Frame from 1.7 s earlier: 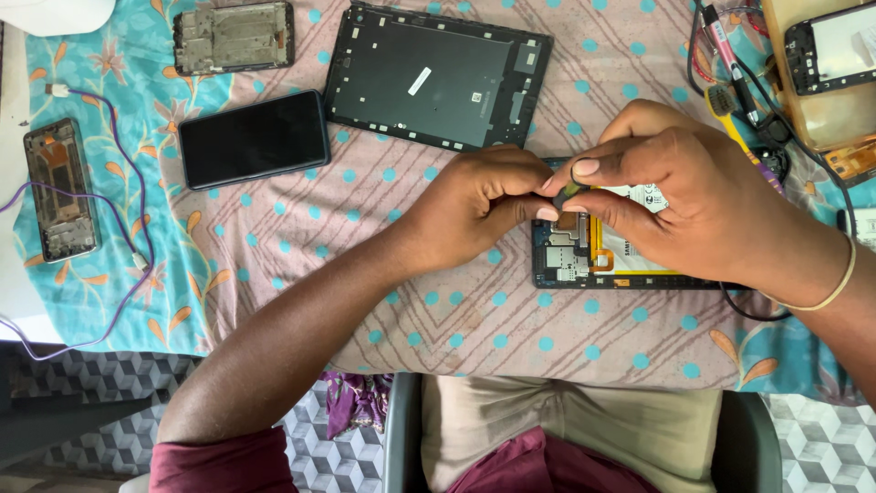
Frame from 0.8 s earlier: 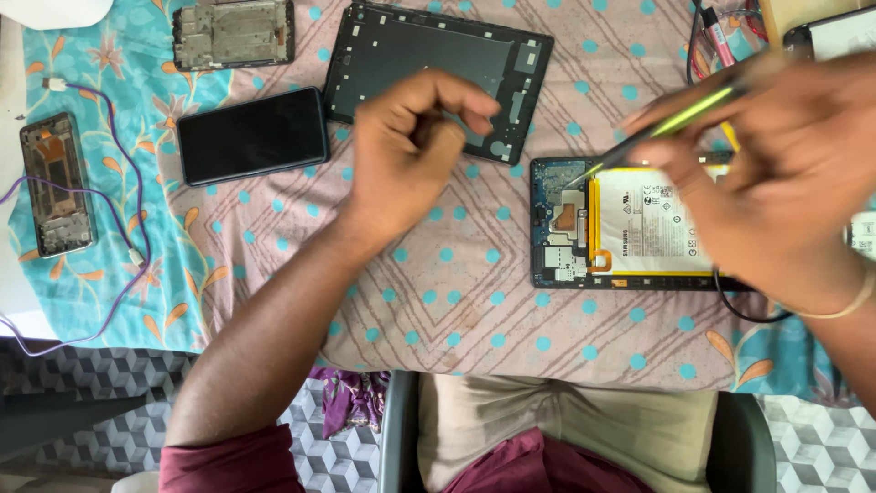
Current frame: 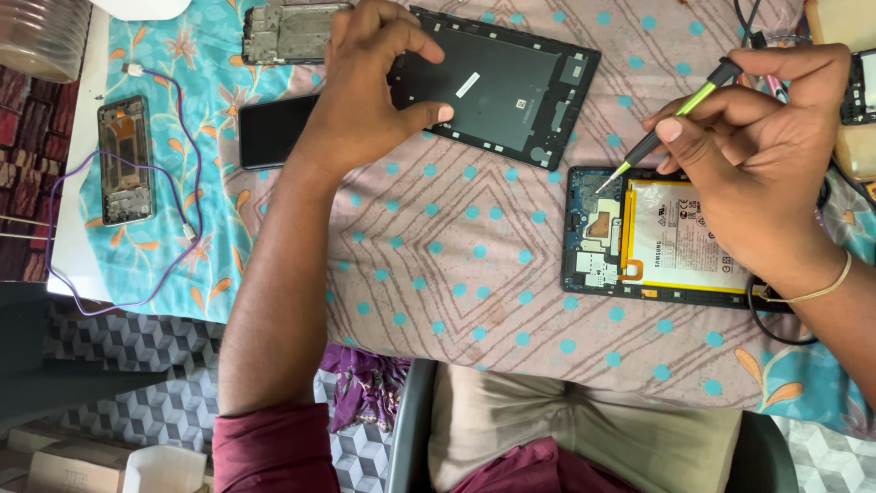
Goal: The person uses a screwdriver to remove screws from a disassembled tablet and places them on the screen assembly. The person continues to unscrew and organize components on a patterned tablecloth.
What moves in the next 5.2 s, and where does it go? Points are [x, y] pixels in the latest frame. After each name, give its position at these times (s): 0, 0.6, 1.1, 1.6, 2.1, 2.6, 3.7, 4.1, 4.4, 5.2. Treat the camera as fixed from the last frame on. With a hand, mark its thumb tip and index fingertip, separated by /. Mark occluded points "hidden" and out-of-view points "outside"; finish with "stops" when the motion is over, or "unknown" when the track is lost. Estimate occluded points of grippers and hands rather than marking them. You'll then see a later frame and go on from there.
green and black precision screwdriver: [672, 120] [669, 123] [669, 121] [568, 100] [496, 62] [525, 55] [724, 131] [727, 143] [711, 139] [714, 141]
left hand: [447, 118]/[434, 62] [450, 121]/[434, 70] [470, 99]/[457, 89] [441, 62]/[431, 62] [440, 56]/[429, 62] [438, 48]/[429, 55] [581, 375]/[601, 358] [585, 369]/[593, 348] [585, 351]/[564, 328] [584, 414]/[607, 378]
right hand: [677, 133]/[745, 83] [671, 134]/[740, 87] [670, 132]/[737, 82] [577, 113]/[628, 62] [496, 54]/[514, 57] [538, 42]/[553, 43] [731, 125]/[774, 94] [725, 139]/[752, 136] [716, 138]/[781, 97] [704, 139]/[718, 158]

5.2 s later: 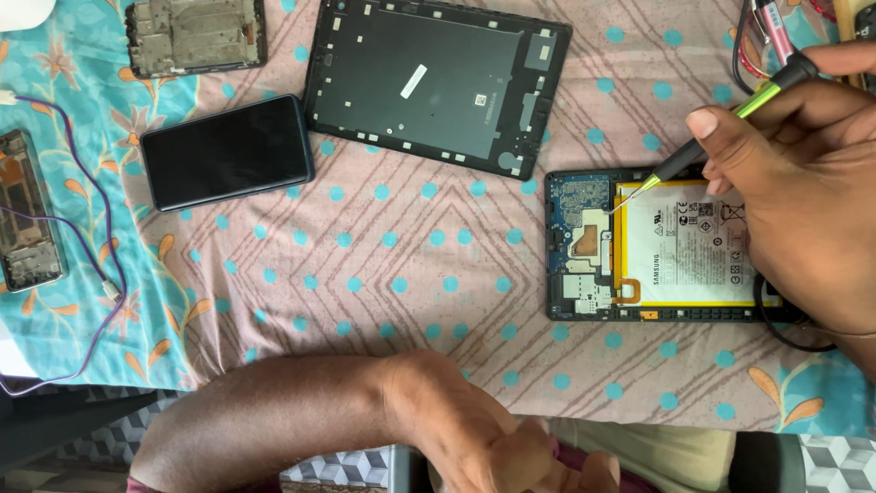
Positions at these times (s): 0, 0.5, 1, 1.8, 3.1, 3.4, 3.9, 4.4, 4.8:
green and black precision screwdriver: [719, 129] [711, 127] [709, 124] [707, 127] [750, 115] [743, 116] [734, 119] [734, 125] [706, 152]
left hand: [571, 469]/[594, 438] [558, 482]/[576, 442] [556, 475]/[580, 441] [578, 284]/[590, 216] [603, 307]/[601, 216] [597, 296]/[602, 202] [602, 320]/[598, 205] [598, 291]/[606, 200] [585, 285]/[603, 162]
right hand: [706, 128]/[723, 148] [708, 124]/[793, 70] [708, 124]/[785, 77] [700, 122]/[814, 77] [759, 106]/[871, 63] [749, 108]/[853, 63] [741, 108]/[850, 61] [722, 124]/[865, 52] [674, 174]/[807, 114]

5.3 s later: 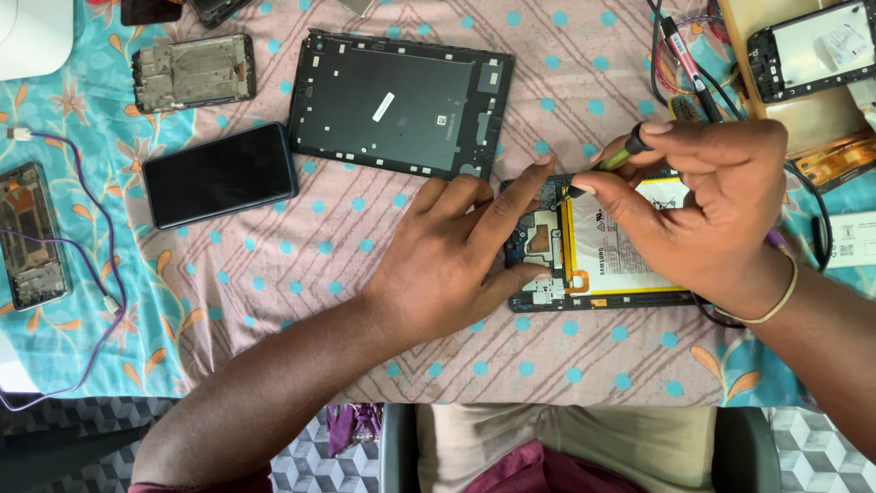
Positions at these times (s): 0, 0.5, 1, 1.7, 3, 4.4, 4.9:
green and black precision screwdriver: [609, 162] [598, 166] [572, 196] [595, 169] [581, 179] [581, 178] [573, 184]
left hand: [538, 279]/[543, 163] [542, 282]/[527, 153] [534, 286]/[507, 146] [538, 283]/[512, 142] [537, 279]/[516, 146] [515, 288]/[489, 124] [512, 285]/[488, 122]
right hand: [590, 187]/[666, 124] [575, 197]/[610, 128] [566, 225]/[583, 170] [576, 191]/[632, 128] [575, 211]/[589, 142] [567, 206]/[589, 147] [575, 203]/[576, 158]

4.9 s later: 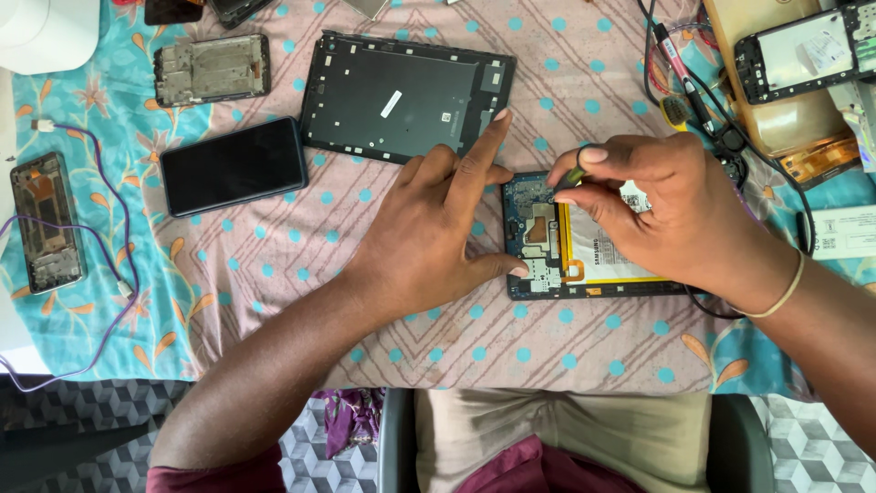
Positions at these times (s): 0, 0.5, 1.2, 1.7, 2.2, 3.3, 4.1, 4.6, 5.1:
green and black precision screwdriver: [572, 177] [583, 168] [652, 3] [388, 61] [381, 64] [572, 73] [572, 95] [582, 88] [582, 90]
left hand: [514, 275]/[495, 117] [513, 228]/[487, 116] [301, 56]/[341, 62] [245, 51]/[318, 83] [245, 52]/[312, 77] [333, 61]/[354, 97] [529, 345]/[543, 336] [540, 333]/[555, 320] [538, 321]/[560, 296]
right hand: [574, 197]/[575, 149] [563, 197]/[590, 124] [640, 17]/outside [387, 75]/outside [376, 78]/[392, 3] [559, 94]/[618, 6] [563, 119]/[610, 41] [571, 109]/[562, 112] [567, 107]/[559, 111]

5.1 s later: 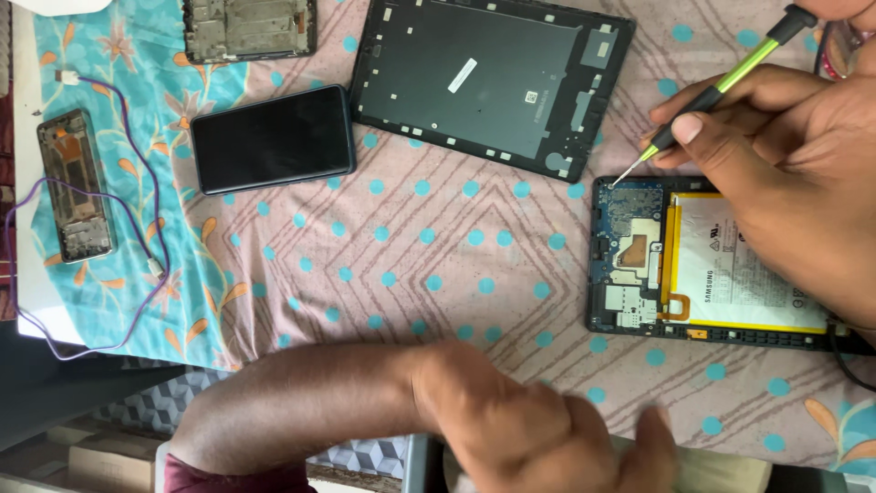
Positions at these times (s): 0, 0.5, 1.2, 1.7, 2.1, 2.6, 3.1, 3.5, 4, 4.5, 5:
green and black precision screwdriver: [712, 96] [698, 111] [675, 150] [630, 186] [647, 168] [639, 182] [640, 173] [636, 170] [632, 168] [636, 157] [634, 178]
left hand: [610, 420]/[647, 399] [638, 366]/[603, 325] [584, 253]/[589, 193] [603, 210]/[599, 188] [610, 205]/[616, 182] [569, 307]/[614, 293] [596, 379]/[625, 353] [604, 387]/[621, 356] [601, 392]/[621, 361] [606, 392]/[627, 364] [612, 401]/[637, 371]
right hand: [684, 119]/[668, 119] [671, 141]/[789, 49] [645, 182]/[740, 116] [627, 202]/[657, 156] [627, 183]/[668, 134] [616, 201]/[677, 156] [618, 203]/[665, 144] [625, 199]/[653, 128] [622, 203]/[644, 116] [627, 202]/[685, 122] [632, 200]/[664, 139]

